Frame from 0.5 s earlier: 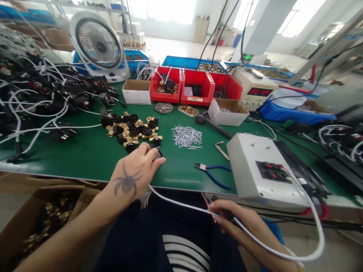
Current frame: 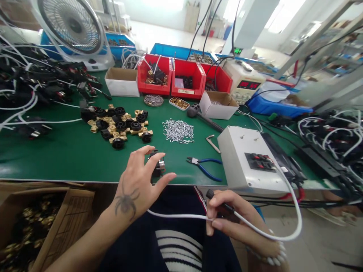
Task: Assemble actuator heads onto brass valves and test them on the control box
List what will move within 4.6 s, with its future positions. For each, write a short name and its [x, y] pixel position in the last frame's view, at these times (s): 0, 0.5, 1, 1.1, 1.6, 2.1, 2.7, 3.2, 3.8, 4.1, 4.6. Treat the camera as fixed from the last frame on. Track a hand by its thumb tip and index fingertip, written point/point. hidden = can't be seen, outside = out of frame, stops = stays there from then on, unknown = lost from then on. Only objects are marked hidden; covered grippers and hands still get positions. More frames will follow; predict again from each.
black actuator head with white cable: [155, 164] [143, 151] [143, 151] [143, 151] [143, 151] [143, 151] [143, 154] [181, 175] [185, 189] stops
white test cable with black connector: [278, 238] [277, 233] [315, 228] [326, 219] [303, 201] [294, 204] hidden hidden hidden hidden hidden
left hand: [167, 165]/[160, 152] [198, 198]/[199, 187] [204, 195]/[209, 193] [204, 195]/[209, 193] [204, 198]/[209, 197] [203, 201]/[206, 199] [151, 156]/[144, 141] [166, 170]/[175, 160] [165, 176]/[181, 166] [164, 176]/[179, 165] [165, 173]/[179, 163]
right hand: [216, 220]/[212, 206] [219, 196]/[204, 184] [248, 194]/[237, 181] [252, 198]/[239, 188] [243, 195]/[233, 192] [230, 199]/[222, 194] [252, 166]/[244, 166] [246, 134]/[242, 134] [248, 130]/[243, 137] [248, 131]/[243, 138] [293, 156]/[292, 134]

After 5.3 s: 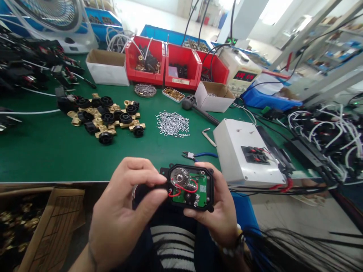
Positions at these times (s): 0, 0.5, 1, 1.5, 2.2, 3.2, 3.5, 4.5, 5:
black actuator head with white cable: [190, 187] [189, 188] [186, 186] [190, 185] [186, 188] [164, 154] stops
brass valve with black collar: [106, 136] [106, 136] [106, 136] [106, 136] [106, 136] [107, 138] [149, 163] [170, 178] [178, 203]
left hand: [159, 180]/[163, 176] [160, 183]/[166, 188] [159, 181]/[166, 189] [147, 171]/[157, 181] [162, 189]/[171, 191] [116, 137]/[105, 134] [144, 166]/[147, 150] [169, 178]/[179, 165] [177, 195]/[192, 194]
right hand: [178, 211]/[194, 164] [177, 211]/[194, 166] [185, 210]/[190, 164] [191, 207]/[192, 163] [171, 210]/[190, 166] [165, 166]/[178, 145] [184, 166]/[162, 167] [190, 166]/[196, 154] [210, 161]/[202, 168]

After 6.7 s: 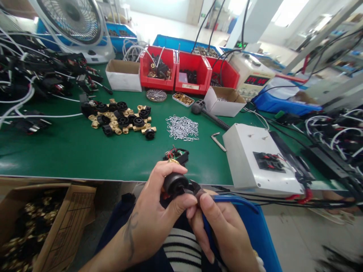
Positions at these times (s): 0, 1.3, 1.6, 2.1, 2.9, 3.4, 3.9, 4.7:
brass valve with black collar: [175, 185] [173, 189] [170, 189] [167, 189] [172, 183] [172, 178] [169, 188] [166, 192]
blue-handled side cutters: [212, 200] [207, 196] [206, 198] [204, 196] [209, 193] [206, 195] [203, 197] [202, 195]
left hand: [192, 192]/[184, 171] [192, 192]/[184, 181] [191, 192]/[183, 183] [188, 189]/[178, 183] [191, 192]/[178, 168] [183, 186]/[182, 165] [190, 192]/[182, 175] [190, 192]/[183, 184]
right hand: [200, 188]/[186, 214] [195, 185]/[186, 220] [196, 189]/[183, 218] [195, 185]/[182, 213] [206, 179]/[190, 207] [197, 184]/[185, 216] [191, 187]/[183, 221] [188, 187]/[183, 223]

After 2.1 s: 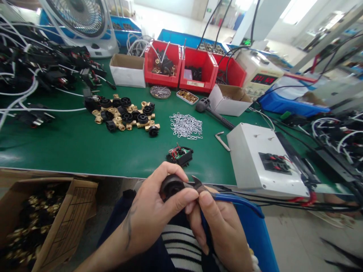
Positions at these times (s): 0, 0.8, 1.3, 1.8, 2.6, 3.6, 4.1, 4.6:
brass valve with black collar: [172, 187] [178, 181] [177, 176] [175, 186] [171, 190] [179, 183] [187, 188] [190, 185]
blue-handled side cutters: [212, 196] [217, 193] [214, 196] [210, 197] [209, 195] [211, 159] stops
left hand: [195, 189]/[183, 182] [197, 191]/[184, 167] [189, 185]/[188, 164] [196, 192]/[188, 174] [196, 192]/[189, 183] [201, 193]/[193, 174] [178, 167]/[193, 168] [176, 174]/[178, 177]
right hand: [202, 185]/[187, 213] [213, 178]/[195, 207] [203, 184]/[190, 216] [198, 186]/[188, 221] [195, 187]/[188, 222] [189, 191]/[185, 173] [175, 201]/[181, 179] [180, 197]/[188, 180]

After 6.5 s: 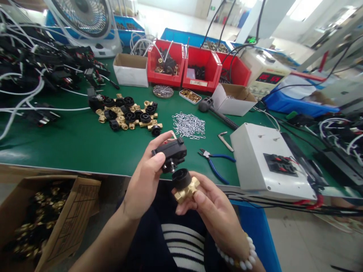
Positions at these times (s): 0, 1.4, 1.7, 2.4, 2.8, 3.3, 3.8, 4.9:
black actuator head with white cable: [170, 153] [199, 160] [211, 173] [183, 158] [184, 159] [184, 159] [186, 160] [186, 166]
brass valve with black collar: [185, 186] [209, 195] [217, 207] [189, 176] [190, 176] [190, 176] [193, 180] [191, 186]
small metal retaining clip: hidden hidden hidden hidden hidden [199, 140] [198, 160] [187, 172]
left hand: [163, 150]/[172, 135] [203, 203]/[189, 152] [210, 207]/[201, 161] [189, 177]/[179, 150] [190, 179]/[181, 150] [190, 180]/[182, 152] [193, 185]/[180, 150] [192, 188]/[184, 155]

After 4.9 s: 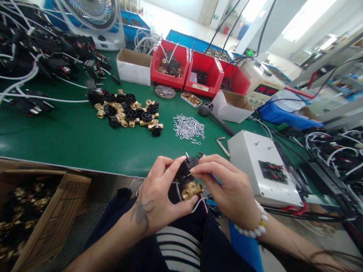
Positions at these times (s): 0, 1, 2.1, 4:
black actuator head with white cable: [187, 168] [183, 159] [184, 160] [191, 160]
brass valve with black collar: [191, 189] [187, 176] [186, 177] [194, 178]
blue-handled side cutters: hidden [338, 142] [276, 151] [211, 164]
small metal retaining clip: [189, 175] [186, 164] [185, 164] hidden
left hand: [191, 190]/[185, 157] [189, 180]/[182, 149] [187, 181]/[182, 149] [192, 182]/[189, 151]
right hand: [197, 168]/[192, 173] [277, 151]/[261, 129] [243, 153]/[244, 149] [212, 119]/[215, 117]

